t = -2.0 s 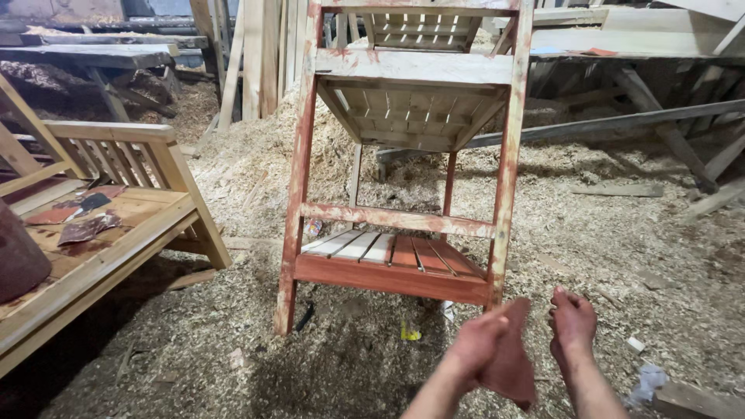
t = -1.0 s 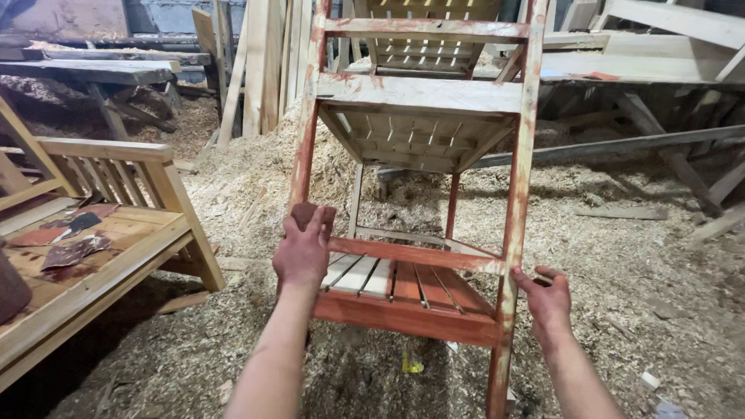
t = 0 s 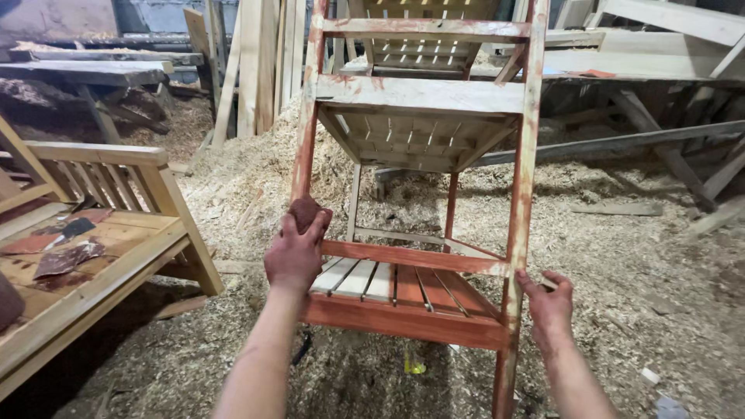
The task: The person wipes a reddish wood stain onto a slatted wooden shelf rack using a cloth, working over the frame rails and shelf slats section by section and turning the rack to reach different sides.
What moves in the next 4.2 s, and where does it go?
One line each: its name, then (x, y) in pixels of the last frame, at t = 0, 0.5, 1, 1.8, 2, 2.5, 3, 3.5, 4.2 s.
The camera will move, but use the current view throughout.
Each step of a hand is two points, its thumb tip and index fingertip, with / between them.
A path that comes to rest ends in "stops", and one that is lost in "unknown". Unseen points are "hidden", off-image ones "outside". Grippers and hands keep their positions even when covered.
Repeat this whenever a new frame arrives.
reddish stain-soaked cloth: (305, 216) (355, 234) (283, 247) (334, 243) (414, 247) (443, 250) (363, 245) (476, 256) (503, 258)
left hand: (328, 221)/(326, 200) (363, 244)/(382, 219) (299, 262)/(301, 226) (355, 238)/(328, 229) (431, 258)/(419, 224) (452, 256)/(447, 227) (367, 263)/(381, 231) (496, 273)/(506, 264) (526, 268)/(524, 259)

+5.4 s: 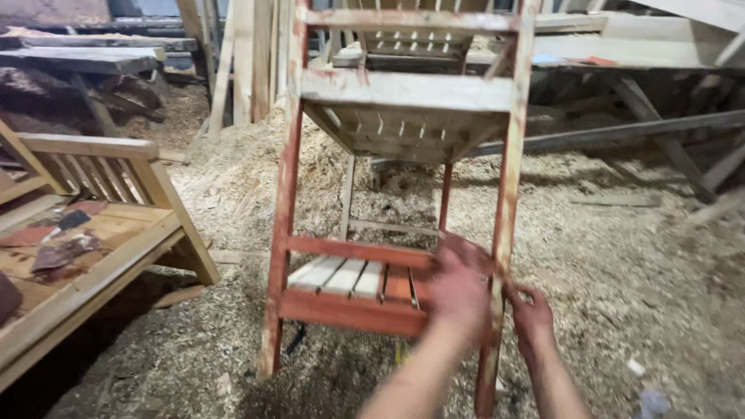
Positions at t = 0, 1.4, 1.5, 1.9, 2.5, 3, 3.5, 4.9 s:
reddish stain-soaked cloth: (461, 256) (307, 211) (304, 215) (453, 244) (313, 204) (467, 246) (322, 211) (424, 226)
left hand: (473, 274)/(459, 241) (321, 235)/(323, 226) (317, 236)/(324, 229) (491, 251)/(475, 250) (327, 221)/(337, 220) (471, 262)/(470, 264) (337, 238)/(346, 222) (431, 237)/(444, 227)
right hand: (501, 268)/(502, 271) (502, 262)/(526, 258) (502, 262)/(526, 263) (503, 260)/(521, 257) (504, 256)/(528, 252) (503, 256)/(530, 245) (504, 257)/(534, 245) (503, 262)/(532, 255)

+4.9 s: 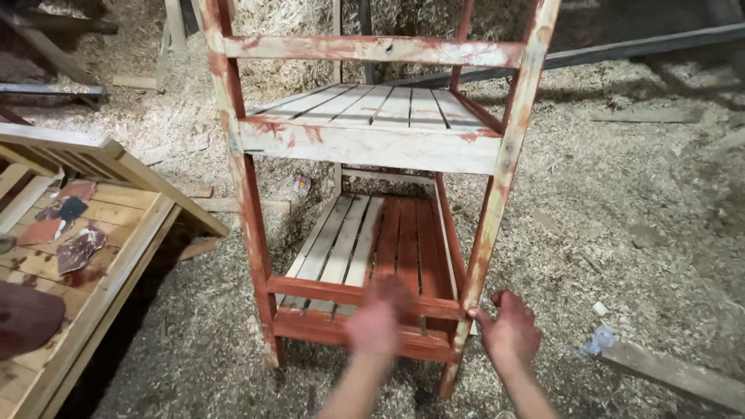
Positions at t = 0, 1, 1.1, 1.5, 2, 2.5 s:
reddish stain-soaked cloth: (390, 296) (207, 193) (205, 173) (241, 93) (465, 124) (268, 92)
left hand: (396, 310)/(410, 297) (210, 198)/(187, 156) (216, 180)/(181, 133) (248, 127)/(265, 91) (478, 150)/(478, 117) (296, 109)/(298, 96)
right hand: (467, 314)/(497, 303) (510, 182)/(539, 186) (515, 160)/(537, 168) (505, 133)/(517, 129) (505, 134)/(534, 136) (505, 129)/(544, 125)

